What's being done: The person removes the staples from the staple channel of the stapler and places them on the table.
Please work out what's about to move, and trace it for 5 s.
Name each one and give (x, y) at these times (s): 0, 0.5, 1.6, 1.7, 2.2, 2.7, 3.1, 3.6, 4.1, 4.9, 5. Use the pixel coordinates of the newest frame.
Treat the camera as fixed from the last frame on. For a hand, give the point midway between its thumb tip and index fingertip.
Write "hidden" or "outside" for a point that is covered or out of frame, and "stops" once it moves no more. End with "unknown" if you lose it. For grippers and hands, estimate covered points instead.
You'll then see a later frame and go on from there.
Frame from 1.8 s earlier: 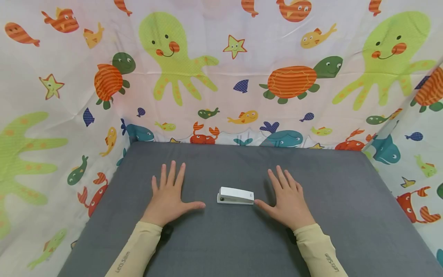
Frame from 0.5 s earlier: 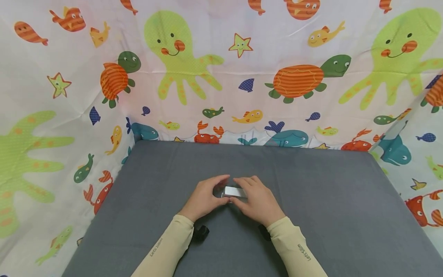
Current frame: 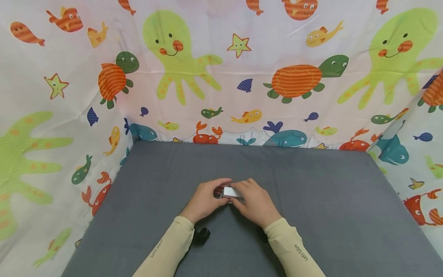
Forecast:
white stapler: (236, 194) (236, 194) (236, 193) (235, 193) (237, 193) (239, 194) (241, 194) (244, 195) (247, 195) (250, 195) (250, 195)
right hand: (232, 192) (233, 192) (235, 191) (235, 191) (239, 188) (243, 187) (246, 186) (252, 185) (260, 187) (268, 186) (270, 186)

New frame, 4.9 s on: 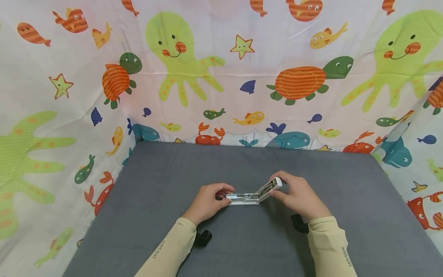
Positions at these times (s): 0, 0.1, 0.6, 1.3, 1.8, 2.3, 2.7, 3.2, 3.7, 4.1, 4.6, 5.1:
right hand: (271, 187) (272, 187) (278, 187) (280, 191) (254, 182) (241, 194) (240, 197) stops

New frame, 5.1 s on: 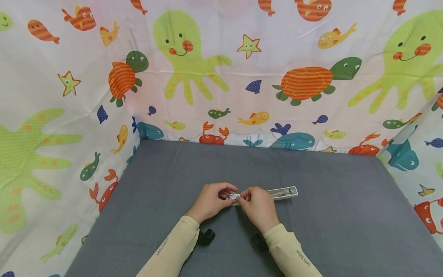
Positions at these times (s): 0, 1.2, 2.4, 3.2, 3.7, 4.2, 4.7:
silver strip of staples: (235, 196) (234, 195) (236, 195) (286, 190) (304, 195) (304, 200) (306, 202)
right hand: (241, 197) (239, 196) (242, 195) (291, 190) (310, 194) (311, 200) (312, 204)

